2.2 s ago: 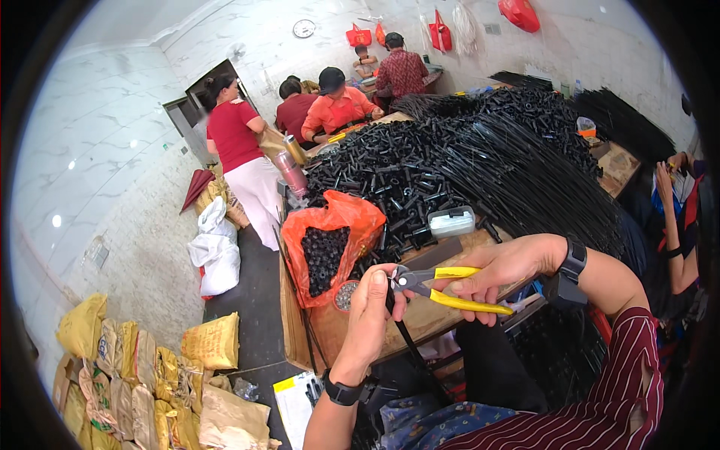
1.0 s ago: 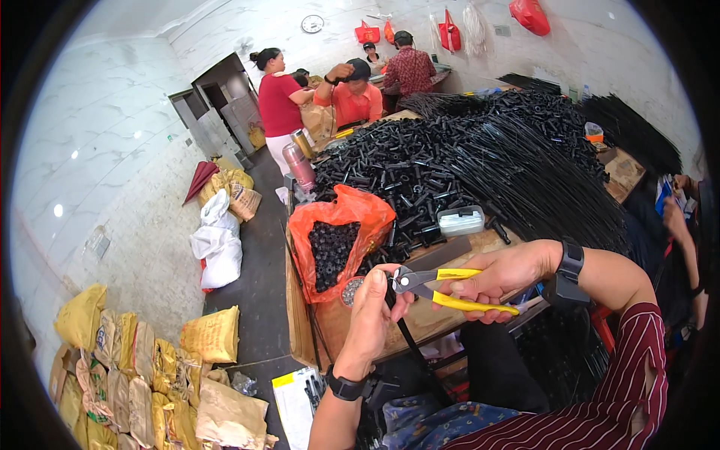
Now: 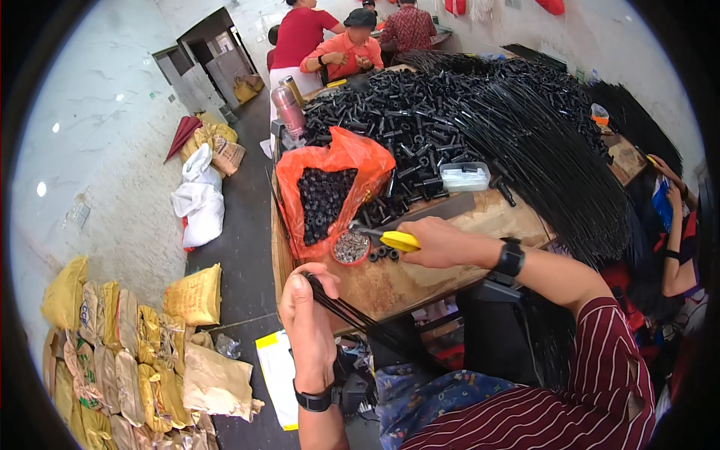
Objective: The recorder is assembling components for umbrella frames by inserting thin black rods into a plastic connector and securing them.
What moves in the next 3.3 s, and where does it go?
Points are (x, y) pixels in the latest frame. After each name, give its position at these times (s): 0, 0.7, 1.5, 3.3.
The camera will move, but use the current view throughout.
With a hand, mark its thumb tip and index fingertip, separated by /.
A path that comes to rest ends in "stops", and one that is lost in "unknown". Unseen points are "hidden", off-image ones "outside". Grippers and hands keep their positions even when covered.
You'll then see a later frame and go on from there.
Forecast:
yellow-handled cutting pliers: (386, 237) (338, 247) (363, 207) (385, 191)
black umbrella ribs joined to a connector: (366, 323) (339, 347) (363, 310) (400, 299)
left hand: (293, 274)/(322, 266) (260, 311)/(294, 310) (304, 261)/(331, 246) (350, 230)/(371, 217)
right hand: (406, 259)/(404, 242) (363, 250)/(361, 245) (357, 238)/(352, 231) (370, 230)/(363, 227)

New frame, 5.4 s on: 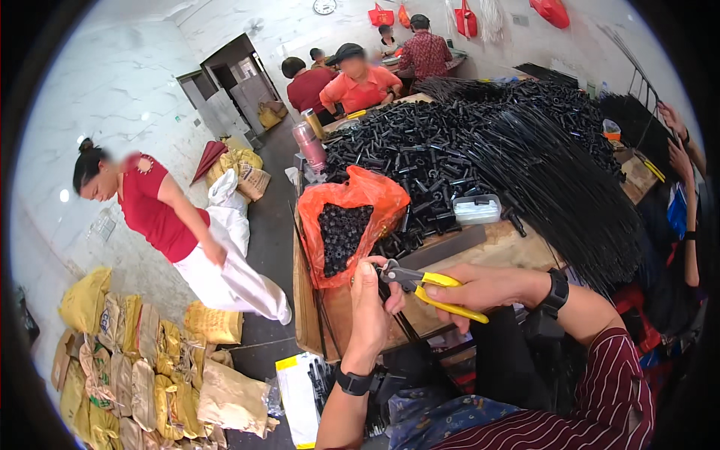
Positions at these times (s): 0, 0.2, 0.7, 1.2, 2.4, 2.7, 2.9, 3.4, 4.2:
yellow-handled cutting pliers: (424, 285) (426, 282) (446, 274) (461, 266) (445, 270) (443, 266) (439, 266) (441, 271) (464, 266)
black umbrella ribs joined to a connector: (407, 328) (411, 329) (419, 327) (424, 330) (418, 331) (417, 332) (416, 332) (415, 331) (408, 332)
left hand: (362, 263)/(388, 262) (367, 262)/(391, 260) (383, 259)/(408, 255) (390, 260)/(417, 258) (386, 256)/(408, 259) (388, 256)/(409, 261) (382, 256)/(405, 262) (376, 258)/(400, 263) (441, 349)/(435, 345)
right hand: (428, 293)/(430, 306) (432, 285)/(433, 302) (451, 279)/(454, 295) (470, 277)/(460, 245) (447, 276)/(458, 286) (459, 278)/(463, 269) (455, 277)/(453, 269) (448, 280)/(444, 276) (467, 277)/(473, 257)

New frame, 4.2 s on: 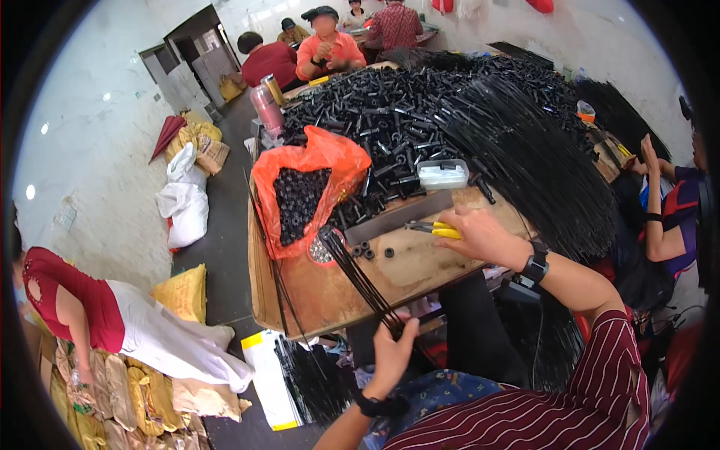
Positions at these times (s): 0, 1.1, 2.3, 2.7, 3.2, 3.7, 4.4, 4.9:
black umbrella ribs joined to a connector: (377, 301) (303, 374) hidden hidden hidden hidden hidden hidden
left hand: (412, 319)/(406, 315) (318, 395)/(305, 399) (299, 349)/(310, 354) (287, 348)/(301, 350) (340, 374)/(346, 379) (385, 357)/(387, 359) (392, 357)/(394, 359) (407, 351)/(410, 355)
right hand: (438, 242)/(444, 222) (445, 234)/(449, 212) (442, 241)/(448, 220) (458, 222)/(462, 203) (511, 197)/(513, 187) (522, 183)/(527, 183) (512, 195)/(520, 193) (504, 196)/(512, 197)

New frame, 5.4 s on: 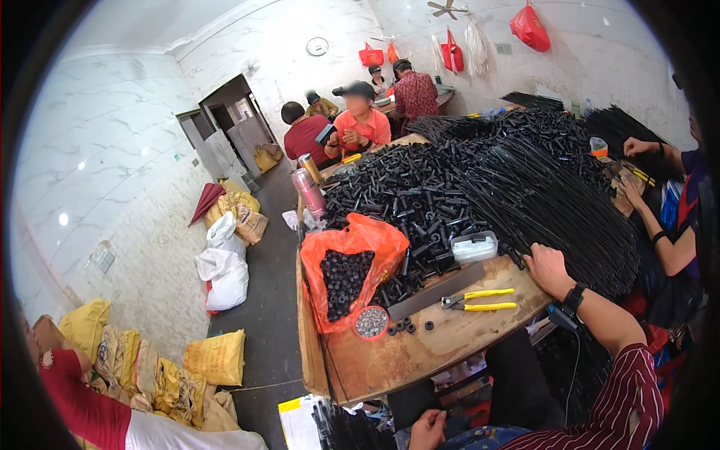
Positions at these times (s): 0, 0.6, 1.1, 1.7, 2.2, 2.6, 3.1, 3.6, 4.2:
bunch of loose black umbrella ribs: hidden hidden hidden hidden (510, 208) (521, 203) (515, 205) (525, 140) (540, 112)
right hand: (527, 258)/(536, 256) (527, 259)/(535, 257) (528, 256)/(536, 257) (527, 255)/(535, 255) (523, 233)/(529, 242) (529, 221)/(528, 231) (518, 218)/(524, 230) (520, 152)/(520, 165) (532, 110)/(530, 127)

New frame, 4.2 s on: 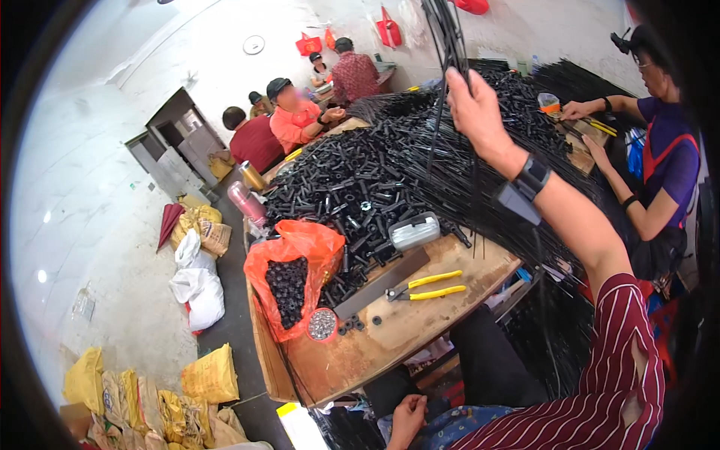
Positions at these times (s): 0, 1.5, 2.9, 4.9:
bunch of loose black umbrella ribs: (459, 79) (473, 160) (417, 198) (364, 224)
left hand: (426, 398)/(427, 401) (448, 311)/(432, 292) (409, 317)/(401, 304) (373, 234)/(379, 234)
right hand: (449, 78)/(450, 97) (467, 176)/(465, 181) (416, 225)/(415, 232) (421, 273)/(414, 282)

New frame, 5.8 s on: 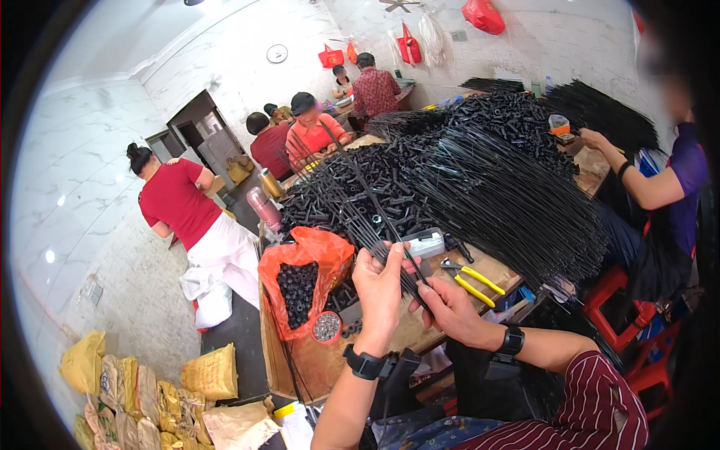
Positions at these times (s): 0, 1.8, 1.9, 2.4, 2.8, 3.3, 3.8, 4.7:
bunch of loose black umbrella ribs: (377, 234) (373, 309) (376, 310) (405, 336) (405, 336) (406, 336) (406, 334) (409, 339)
left hand: (396, 245)/(392, 243) (394, 347)/(402, 340) (400, 350)/(409, 345) (424, 368)/(430, 362) (415, 386)/(401, 380) (432, 367)/(412, 326) stops
right hand: (423, 290)/(415, 302) (390, 280)/(379, 275) (390, 278)/(380, 274) (407, 265)/(397, 258) (422, 244)/(419, 243) (424, 245)/(421, 245) (425, 244)/(424, 243) (410, 267)/(408, 268)

